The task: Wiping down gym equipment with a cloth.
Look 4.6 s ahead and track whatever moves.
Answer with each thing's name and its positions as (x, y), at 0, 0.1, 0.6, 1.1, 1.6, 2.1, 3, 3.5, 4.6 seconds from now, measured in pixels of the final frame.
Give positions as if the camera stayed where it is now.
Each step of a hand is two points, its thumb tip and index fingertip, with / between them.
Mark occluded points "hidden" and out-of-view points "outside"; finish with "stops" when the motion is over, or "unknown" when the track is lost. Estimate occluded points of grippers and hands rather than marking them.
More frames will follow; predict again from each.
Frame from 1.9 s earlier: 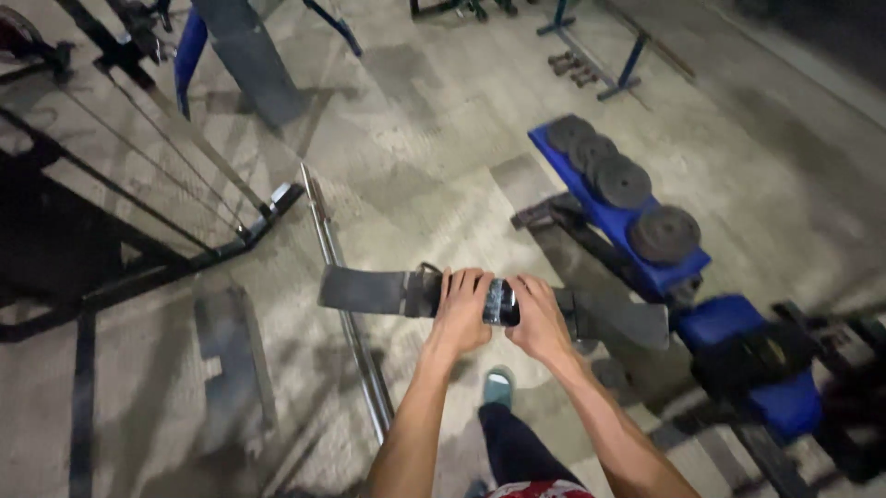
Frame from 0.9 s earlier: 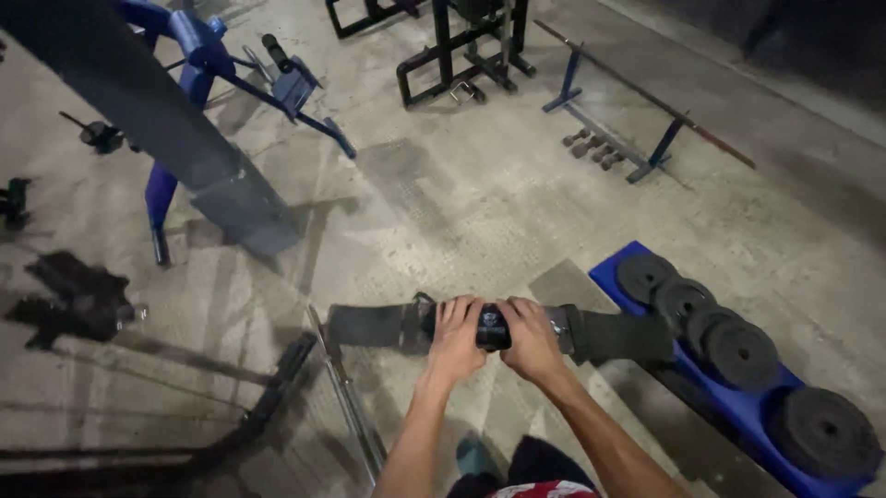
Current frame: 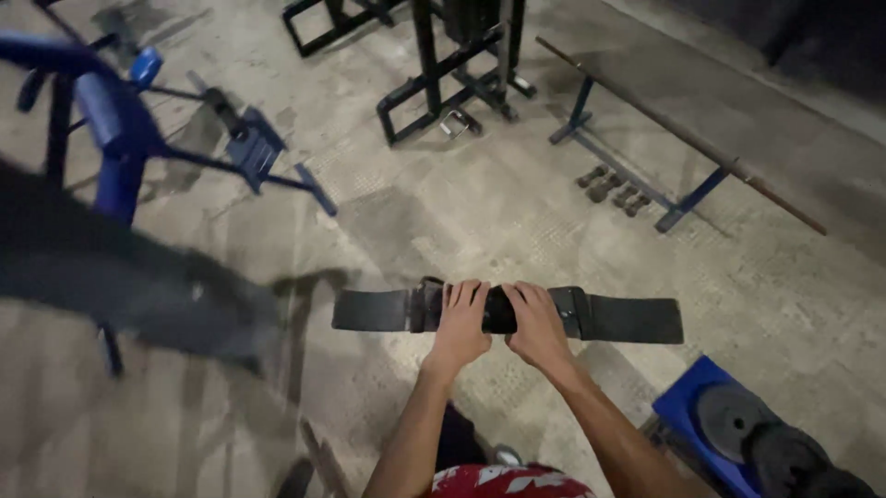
black arm blaster with strap: (501, 310) (502, 277) (521, 176) (574, 112) (590, 91) (596, 139) (592, 198) (594, 201) (593, 210)
left hand: (480, 331)/(487, 288) (481, 285)/(490, 247) (502, 162)/(521, 134) (557, 98)/(578, 73) (578, 72)/(598, 52) (585, 125)/(604, 108) (583, 192)/(597, 181) (582, 196)/(598, 185) (582, 205)/(599, 195)
right hand: (514, 329)/(508, 290) (510, 286)/(506, 250) (520, 179)/(535, 145) (579, 104)/(589, 76) (596, 71)/(608, 51) (601, 127)/(614, 109) (592, 200)/(604, 186) (593, 204)/(603, 189) (594, 210)/(603, 196)

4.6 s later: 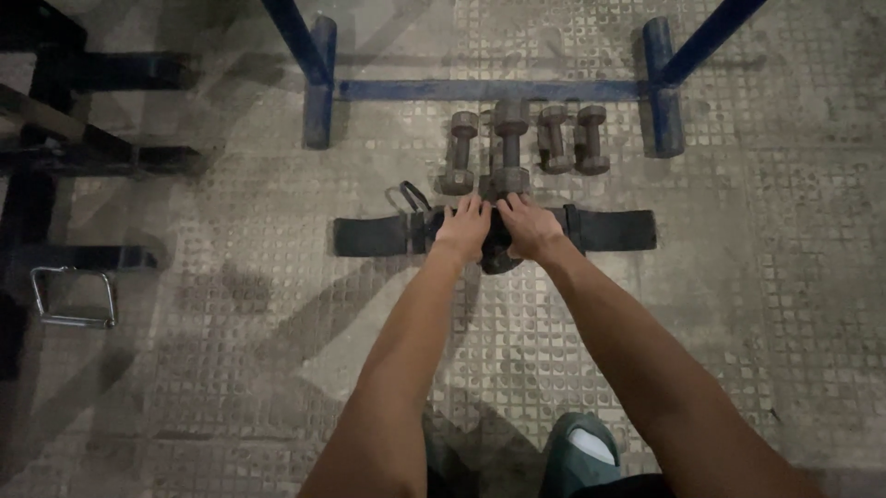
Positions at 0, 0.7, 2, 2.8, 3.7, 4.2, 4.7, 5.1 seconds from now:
black arm blaster with strap: (496, 231) (495, 230) (497, 232) (505, 256) (505, 256) hidden hidden hidden
left hand: (475, 251)/(485, 203) (473, 246)/(485, 204) (479, 252)/(487, 201) (560, 272)/(574, 95) unknown
right hand: (515, 253)/(501, 207) (513, 253)/(500, 205) (510, 259)/(502, 206) (785, 311)/(788, 188) unknown

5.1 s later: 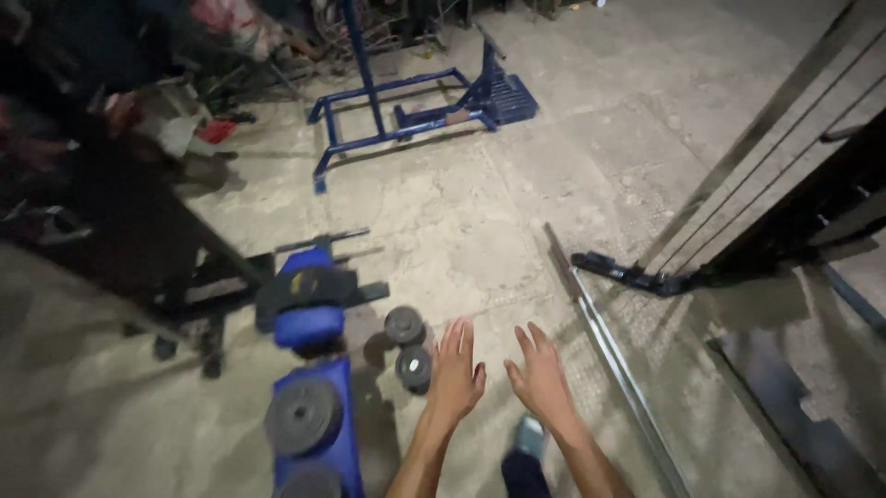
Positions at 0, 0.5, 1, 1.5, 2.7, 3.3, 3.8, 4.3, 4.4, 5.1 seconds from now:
brownish-mauve cloth: (457, 118) (457, 118) (457, 118) (457, 118) (457, 118) (457, 118) (461, 116) (455, 78) (453, 63) (436, 7)
left hand: (482, 365)/(466, 319) (498, 179)/(483, 149) (472, 79)/(460, 54) (471, 21)/outside (458, 27)/(448, 13) (460, 100)/(453, 87) (461, 122)/(457, 110) (455, 84)/(453, 71) (452, 70)/(451, 57) (438, 19)/(429, 4)
right hand: (508, 364)/(520, 328) (516, 171)/(520, 146) (491, 71)/(496, 49) (486, 17)/outside (469, 27)/(467, 15) (468, 93)/(464, 84) (467, 111)/(461, 103) (465, 72)/(455, 66) (463, 57)/(453, 50) outside

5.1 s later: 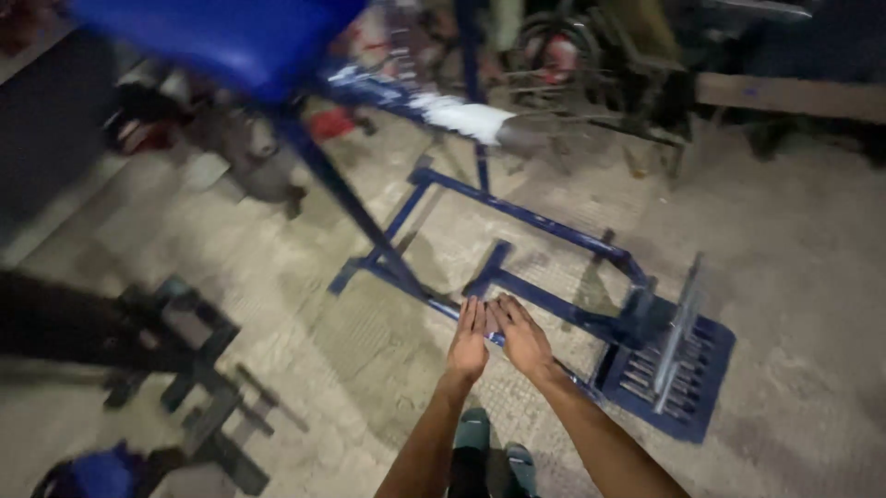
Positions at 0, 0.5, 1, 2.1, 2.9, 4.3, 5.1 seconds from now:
brownish-mauve cloth: (490, 315) (402, 314) (337, 272) (312, 182) (309, 171) (318, 175) (320, 172)
left hand: (474, 342)/(480, 304) (390, 338)/(387, 301) (333, 292)/(323, 257) (297, 193)/(284, 177) (297, 183)/(288, 167) (306, 190)/(292, 173) (310, 187)/(298, 171)
right hand: (510, 331)/(492, 302) (414, 316)/(394, 298) (352, 274)/(329, 250) (331, 198)/(322, 170) (317, 179)/(313, 163) (325, 188)/(323, 171) (326, 180)/(329, 165)

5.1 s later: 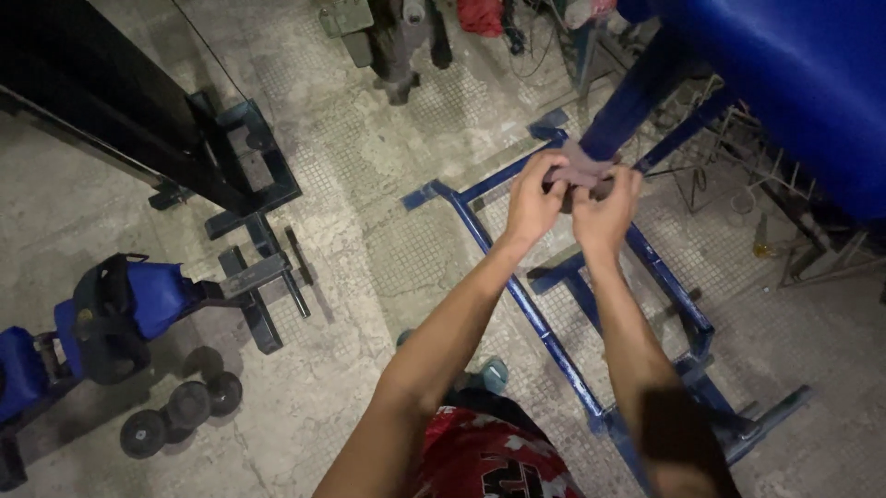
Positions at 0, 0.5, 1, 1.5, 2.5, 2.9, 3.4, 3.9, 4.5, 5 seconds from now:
brownish-mauve cloth: (581, 170) (578, 179) (564, 183) (553, 191) (544, 202) (539, 206) (529, 217) (515, 228) (513, 231) (510, 235)
left hand: (561, 183)/(563, 160) (554, 185)/(557, 165) (543, 191)/(548, 169) (535, 197)/(538, 178) (529, 212)/(532, 192) (521, 213)/(524, 196) (512, 225)/(513, 212) (504, 234)/(507, 221) (501, 236)/(503, 223) (496, 237)/(500, 225)
right hand: (584, 185)/(604, 175) (578, 191)/(598, 182) (564, 194)/(585, 183) (551, 204)/(569, 194) (542, 219)/(563, 205) (544, 219)/(557, 209) (534, 231)/(541, 219) (515, 239)/(524, 229) (513, 241)/(522, 231) (513, 246)/(520, 237)

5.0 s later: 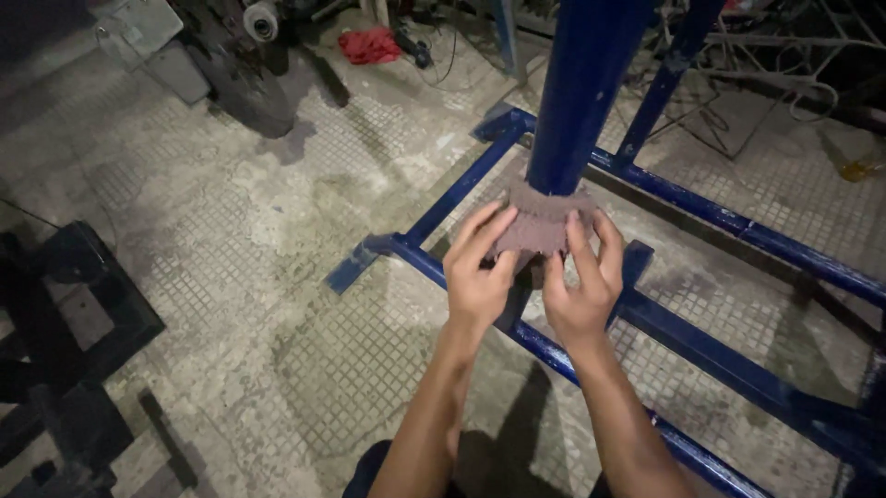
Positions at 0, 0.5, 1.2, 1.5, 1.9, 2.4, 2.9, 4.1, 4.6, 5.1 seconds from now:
brownish-mauve cloth: (541, 224) (541, 232) (546, 276) (543, 262) (542, 250) (539, 258) (532, 277) (521, 293) (522, 285) (520, 295)
left hand: (509, 244)/(509, 207) (512, 255)/(511, 217) (527, 253)/(504, 240) (531, 245)/(479, 240) (533, 260)/(509, 244) (531, 272)/(511, 250) (526, 286)/(508, 264) (523, 305)/(503, 282) (526, 294)/(505, 273) (521, 302)/(501, 288)
right hand: (559, 252)/(573, 214) (567, 251)/(578, 223) (575, 246)/(587, 237) (568, 247)/(597, 245) (569, 254)/(581, 241) (554, 277)/(576, 252) (546, 287)/(559, 258) (532, 300)/(548, 269) (535, 293)/(555, 263) (526, 306)/(534, 274)

